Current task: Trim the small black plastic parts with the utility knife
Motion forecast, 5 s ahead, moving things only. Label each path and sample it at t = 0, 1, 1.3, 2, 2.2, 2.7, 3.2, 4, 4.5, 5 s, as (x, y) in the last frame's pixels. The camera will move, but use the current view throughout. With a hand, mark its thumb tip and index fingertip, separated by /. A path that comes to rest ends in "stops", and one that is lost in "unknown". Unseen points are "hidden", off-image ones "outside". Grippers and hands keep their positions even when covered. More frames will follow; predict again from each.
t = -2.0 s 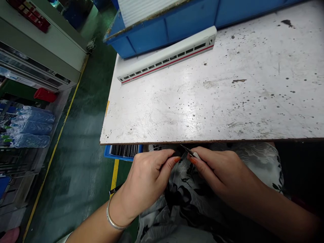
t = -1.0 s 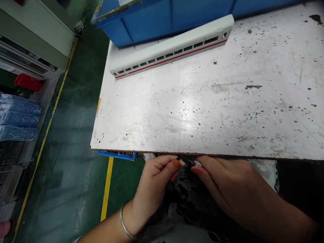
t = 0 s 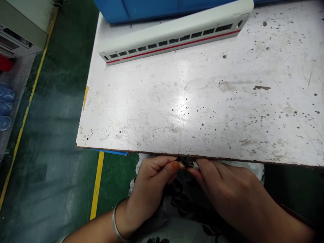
right hand: (193, 172)/(198, 171) (195, 173)/(204, 180) (192, 172)/(202, 179) (192, 172)/(204, 182) (192, 172)/(205, 182) (192, 172)/(205, 183) (193, 172)/(206, 183) (193, 172)/(204, 181) stops

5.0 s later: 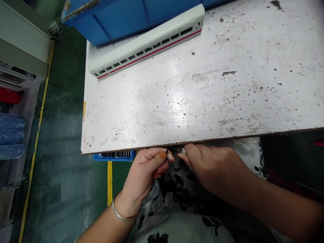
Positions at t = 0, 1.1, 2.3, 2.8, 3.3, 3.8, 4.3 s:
utility knife: (183, 151) (189, 156) (191, 154) (191, 153) (188, 152) (184, 151) (184, 150)
long thin black plastic part: (168, 151) (163, 157) (151, 181) (148, 183) (156, 184) (168, 150) (169, 149)
left hand: (168, 150)/(174, 161) (163, 154)/(171, 169) (159, 150)/(171, 156) (156, 149)/(167, 156) (171, 153)/(172, 160) (171, 150)/(171, 161) (172, 148)/(170, 163)
right hand: (181, 156)/(195, 163) (187, 161)/(195, 168) (189, 160)/(192, 165) (188, 160)/(191, 164) (186, 154)/(194, 166) (184, 153)/(191, 163) (184, 152)/(190, 163)

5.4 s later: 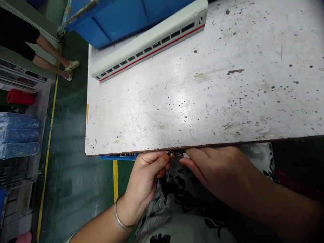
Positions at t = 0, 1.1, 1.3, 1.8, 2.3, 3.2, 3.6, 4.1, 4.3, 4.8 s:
long thin black plastic part: (169, 154) (169, 156) (166, 157) (163, 156) (163, 154) (164, 154) (164, 158) (159, 180) (159, 178) (161, 174)
left hand: (172, 153)/(173, 163) (170, 155)/(173, 164) (166, 156)/(171, 164) (165, 156)/(168, 161) (165, 154)/(167, 160) (167, 155)/(169, 160) (168, 161)/(172, 167) (166, 152)/(173, 158) (168, 152)/(173, 164) (169, 153)/(170, 168)
right hand: (184, 159)/(192, 166) (183, 161)/(192, 164) (185, 159)/(192, 167) (186, 161)/(195, 172) (183, 158)/(192, 170) (183, 159)/(194, 171) (185, 162)/(196, 173) (186, 162)/(196, 172) (185, 160)/(193, 171) (183, 161)/(191, 172)

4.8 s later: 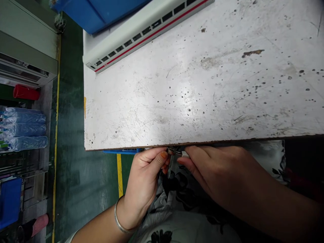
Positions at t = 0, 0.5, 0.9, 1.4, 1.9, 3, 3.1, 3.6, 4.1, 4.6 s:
left hand: (170, 150)/(170, 165) (169, 150)/(171, 163) (169, 150)/(174, 159) (168, 151)/(170, 165) (169, 151)/(170, 164) stops

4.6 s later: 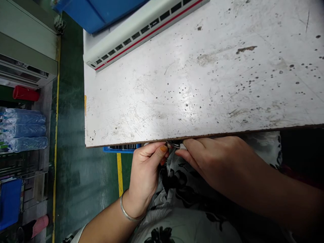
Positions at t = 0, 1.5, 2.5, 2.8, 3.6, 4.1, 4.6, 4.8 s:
utility knife: (182, 146) (188, 155) (192, 150) (187, 147) (183, 146) stops
long thin black plastic part: (160, 167) (147, 192) (154, 178) (157, 171) (167, 144) stops
left hand: (168, 144)/(171, 157) (157, 156)/(172, 165) (167, 148)/(175, 151) (169, 145)/(174, 153) (168, 145)/(169, 158) (168, 144)/(172, 154) stops
right hand: (181, 152)/(195, 160) (184, 159)/(201, 175) (185, 155)/(197, 163) (185, 153)/(197, 160) (180, 152)/(196, 162) stops

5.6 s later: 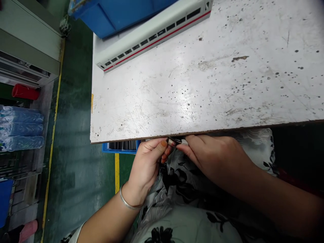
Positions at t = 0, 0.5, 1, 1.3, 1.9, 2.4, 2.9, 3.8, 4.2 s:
utility knife: (184, 142) (187, 142) (185, 142) (184, 142) (184, 142) (190, 146) (198, 158) (204, 166) (201, 174)
long thin black plastic part: (160, 163) (161, 164) (162, 163) (163, 161) (159, 164) (157, 174) (156, 184) (172, 167) (204, 197)
left hand: (169, 139)/(172, 150) (169, 139)/(175, 148) (171, 138)/(175, 149) (171, 138)/(174, 151) (169, 139)/(173, 148) (166, 146)/(171, 158) (168, 155)/(174, 167) (167, 172)/(179, 166) (199, 199)/(205, 195)
right hand: (180, 147)/(194, 152) (184, 146)/(196, 154) (182, 146)/(194, 155) (181, 146)/(194, 155) (181, 145)/(194, 155) (180, 149)/(181, 156) (185, 156)/(178, 162) (181, 171)/(182, 165) (181, 162)/(185, 169)

